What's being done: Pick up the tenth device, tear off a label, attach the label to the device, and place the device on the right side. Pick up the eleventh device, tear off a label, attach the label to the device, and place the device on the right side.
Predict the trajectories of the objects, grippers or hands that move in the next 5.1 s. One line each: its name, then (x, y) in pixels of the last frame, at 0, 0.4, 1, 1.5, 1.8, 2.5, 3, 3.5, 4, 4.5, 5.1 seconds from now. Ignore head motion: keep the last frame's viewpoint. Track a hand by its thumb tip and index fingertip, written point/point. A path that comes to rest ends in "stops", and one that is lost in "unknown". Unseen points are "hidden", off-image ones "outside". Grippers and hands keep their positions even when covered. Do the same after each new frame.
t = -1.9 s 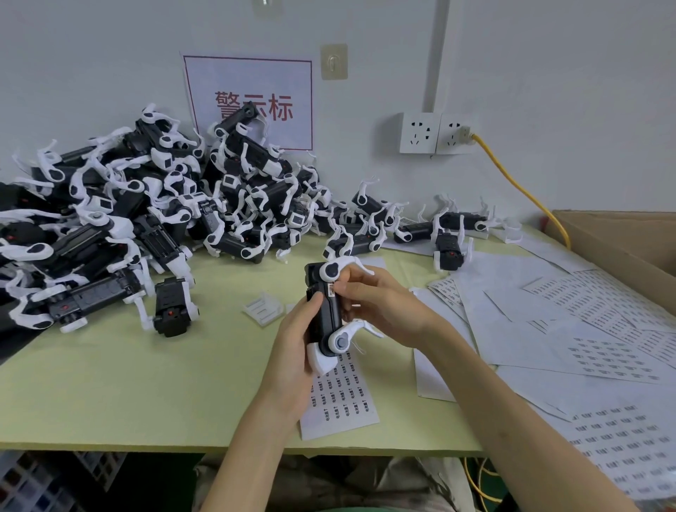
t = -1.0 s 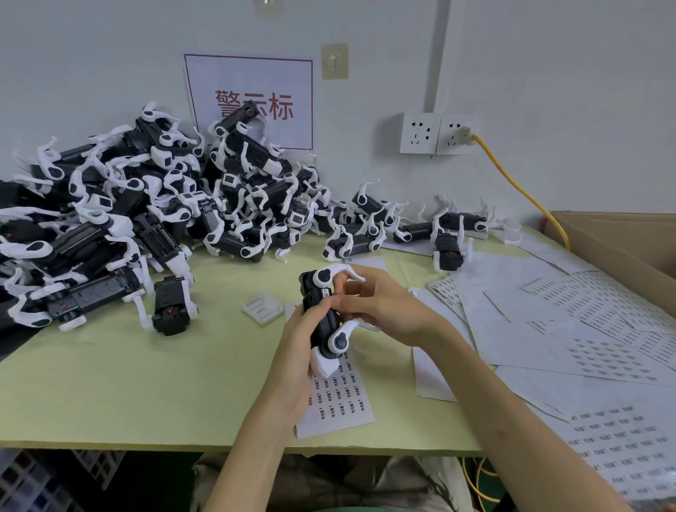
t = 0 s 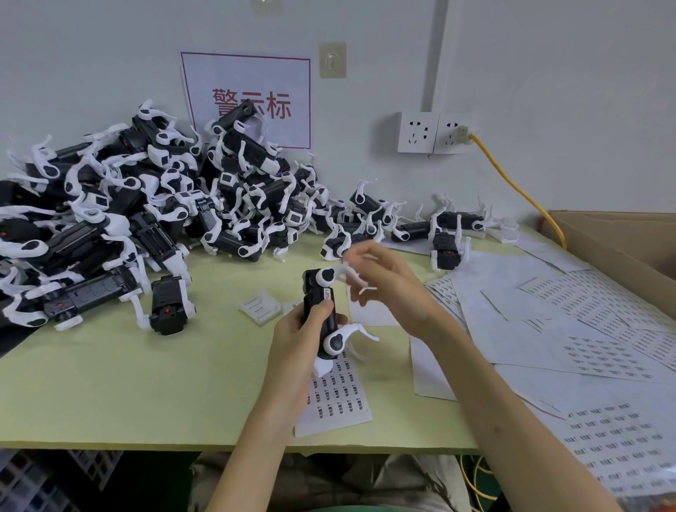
black and white robot dog toy: (321, 317) (340, 321) (357, 299) (337, 291) (357, 288) hidden hidden hidden hidden hidden hidden
black and white robot dog toy: (167, 303) (167, 303) (167, 303) (167, 303) (167, 303) (167, 303) (167, 303) (170, 294) (325, 258) (357, 307) (347, 313)
left hand: (328, 301)/(343, 316) (334, 288)/(351, 323) (367, 316)/(352, 302) (339, 300)/(315, 290) (334, 296)/(318, 282) (315, 301)/(325, 294) (282, 306)/(278, 288) (165, 294)/(173, 293) (292, 282)/(306, 276) (312, 328)/(319, 320) (352, 317)/(366, 315)
right hand: (348, 262)/(347, 268) (350, 265)/(328, 286) (381, 241)/(372, 261) (364, 269)/(364, 278) (377, 259)/(368, 289) (462, 236)/(448, 231) (346, 304)/(332, 300) (348, 298)/(336, 301) (326, 261)/(339, 232) (363, 275)/(355, 274) (356, 290)/(339, 261)

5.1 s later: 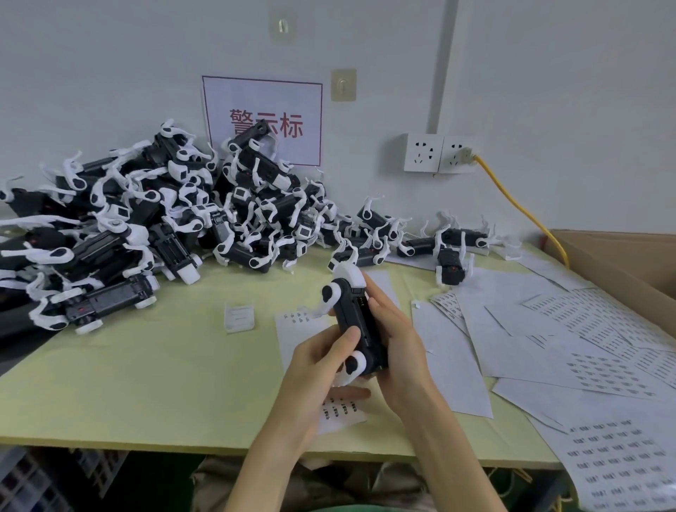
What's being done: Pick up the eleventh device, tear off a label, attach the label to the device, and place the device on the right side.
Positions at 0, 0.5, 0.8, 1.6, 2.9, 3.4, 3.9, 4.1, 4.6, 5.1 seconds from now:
black and white robot dog toy: (356, 323) (316, 315) (264, 318) (297, 343) (307, 348) (293, 344) (272, 337) (245, 345) (288, 345) (282, 345)
narrow white label sheet: (301, 343) (301, 343) (301, 343) (344, 341) (344, 364) (333, 352) (314, 330) (298, 332) (316, 331) (316, 331)
small printed label: hidden hidden hidden hidden hidden (347, 339) (352, 335) (350, 327) (332, 315) (331, 320)
left hand: (361, 327)/(374, 326) (317, 310)/(342, 306) (272, 311)/(308, 308) (312, 337)/(330, 335) (319, 337)/(332, 337) (305, 340)/(326, 342) (287, 328)/(297, 320) (264, 334)/(255, 314) (311, 336)/(322, 325) (296, 336)/(311, 322)
right hand: (364, 302)/(348, 273) (350, 311)/(330, 282) (321, 366)/(308, 350) (338, 342)/(344, 315) (346, 348)/(350, 352) (353, 346)/(346, 349) (362, 344)/(351, 333) (364, 345)/(354, 312) (353, 354)/(346, 296) (353, 343)/(343, 310)

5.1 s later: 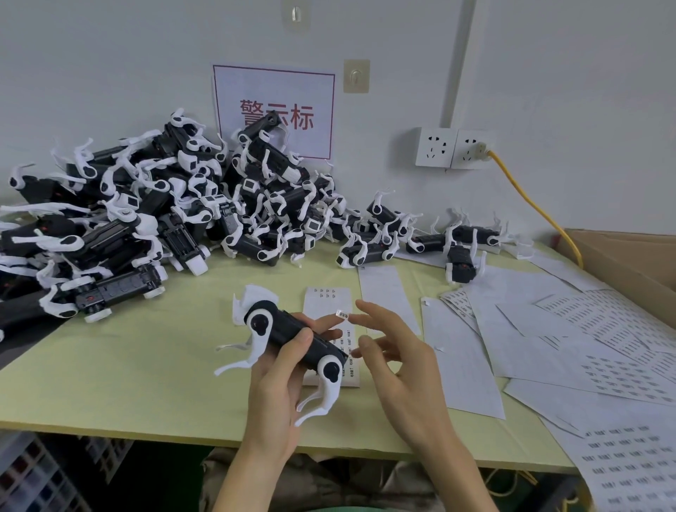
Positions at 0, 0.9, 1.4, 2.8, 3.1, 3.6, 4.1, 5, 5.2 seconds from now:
black and white robot dog toy: (294, 339) (314, 340) (307, 329) (324, 329) (331, 337) stops
small printed label: (342, 315) (372, 329) hidden (379, 310) (354, 317) stops
left hand: (308, 330)/(323, 316) (336, 349)/(339, 325) (336, 342)/(318, 307) (325, 327)/(344, 334) (343, 339)/(347, 320) (353, 349)/(347, 317) (359, 355)/(344, 320) stops
right hand: (365, 339)/(355, 305) (373, 334)/(374, 337) (343, 353)/(352, 297) (379, 315)/(379, 322) (358, 325)/(353, 336) stops

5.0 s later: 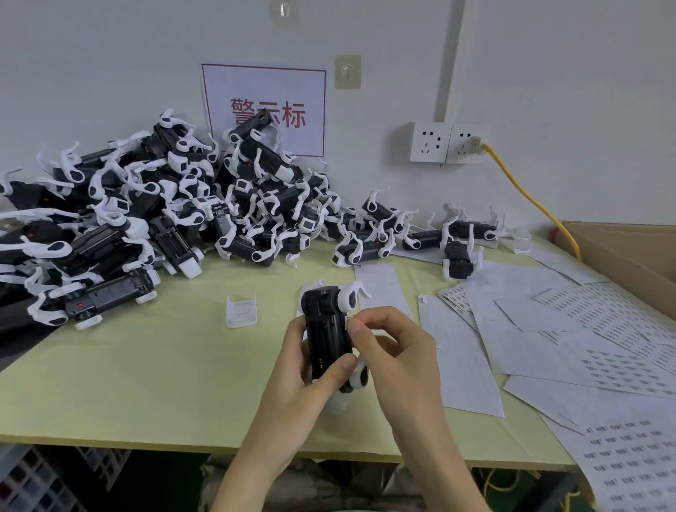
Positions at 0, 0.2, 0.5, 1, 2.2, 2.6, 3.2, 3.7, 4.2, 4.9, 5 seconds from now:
black and white robot dog toy: (327, 341) (328, 342) (329, 341) (328, 344) (332, 356) (336, 358) (334, 359) (332, 357) (334, 362) (499, 236) (605, 216)
small printed label: (346, 323) (347, 324) (348, 323) hidden (347, 330) (347, 332) (348, 334) (348, 336) (348, 341) hidden hidden
left hand: (354, 356)/(337, 317) (353, 357)/(336, 318) (353, 358)/(337, 317) (349, 352)/(344, 312) (338, 359)/(361, 331) (350, 350)/(362, 328) (348, 351)/(363, 334) (341, 351)/(359, 332) (331, 339)/(360, 351) (272, 321)/(310, 318) (273, 321)/(309, 317)
right hand: (349, 323)/(347, 332) (351, 323)/(349, 335) (351, 322)/(352, 334) (345, 323)/(360, 348) (344, 338)/(360, 351) (345, 333)/(349, 343) (349, 333)/(356, 348) (352, 332)/(370, 354) (376, 295)/(349, 284) (539, 239)/(493, 253) (631, 230)/(573, 225)

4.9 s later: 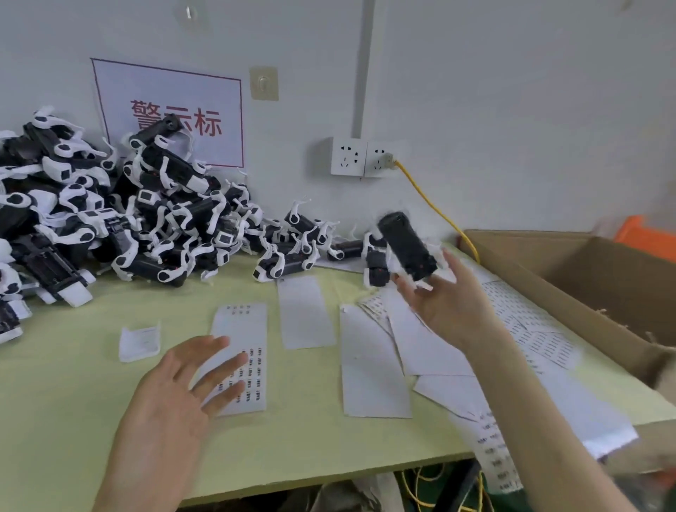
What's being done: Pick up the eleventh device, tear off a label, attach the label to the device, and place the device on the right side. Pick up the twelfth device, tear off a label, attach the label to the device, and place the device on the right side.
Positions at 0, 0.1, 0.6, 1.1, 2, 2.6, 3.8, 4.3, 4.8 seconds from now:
black and white robot dog toy: (407, 246) (489, 226) hidden hidden hidden hidden hidden hidden hidden
black and white robot dog toy: (286, 264) (286, 264) (286, 264) (286, 264) (241, 279) (277, 337) (261, 343) (284, 356) (261, 338)
left hand: (170, 351)/(216, 343) (171, 351)/(215, 342) (187, 355)/(216, 347) (193, 360)/(221, 352) (194, 348)/(221, 321) (222, 348)/(251, 336) (249, 374)/(273, 351) (295, 413)/(288, 342) (259, 377)/(262, 338)
right hand: (438, 248)/(403, 262) (508, 238)/(467, 234) (386, 268)/(394, 262) (367, 258)/(369, 239) (271, 233)/(260, 237) (298, 329)/(300, 327) (256, 357)/(269, 298) (284, 327)/(271, 322) (249, 353)/(261, 307)

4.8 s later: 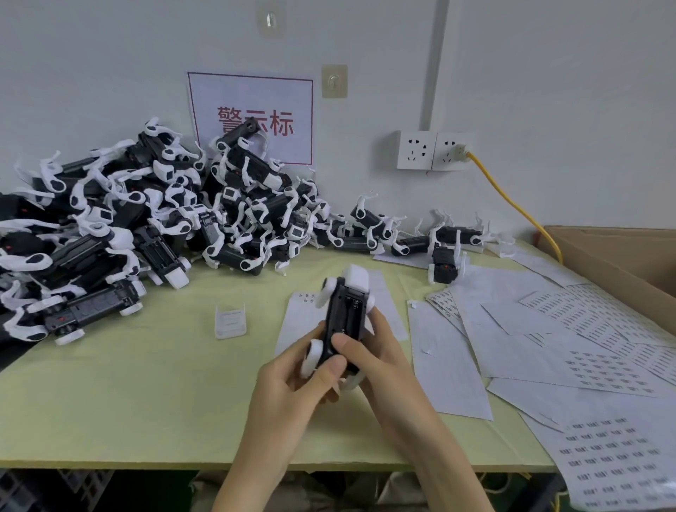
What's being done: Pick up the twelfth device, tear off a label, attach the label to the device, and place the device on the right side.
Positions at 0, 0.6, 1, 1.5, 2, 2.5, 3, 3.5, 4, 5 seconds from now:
black and white robot dog toy: (344, 325) (330, 347) (261, 339) (213, 358) (257, 356) (267, 368) (284, 378) (293, 375) (274, 370) (270, 359)
narrow white label sheet: (301, 327) (301, 327) (301, 327) (314, 339) (319, 337) (296, 322) (310, 327) (317, 328) (331, 335) (338, 334)
small printed label: hidden hidden hidden hidden hidden hidden hidden hidden (359, 330) (373, 333)
left hand: (343, 362)/(342, 326) (333, 348)/(349, 331) (253, 323)/(302, 316) (240, 335)/(277, 329) (320, 377)/(306, 352) (315, 380)/(318, 330) (331, 398)/(337, 343) (342, 398)/(342, 337) (327, 392)/(329, 330) (317, 368)/(311, 319)
right hand: (332, 338)/(339, 297) (346, 328)/(334, 304) (363, 329)/(358, 308) (299, 373)/(308, 334) (337, 353)/(323, 324) (339, 340)/(333, 339) (344, 337)/(344, 344) (353, 339)/(344, 345) (364, 333)/(355, 335) (379, 330)/(379, 326)

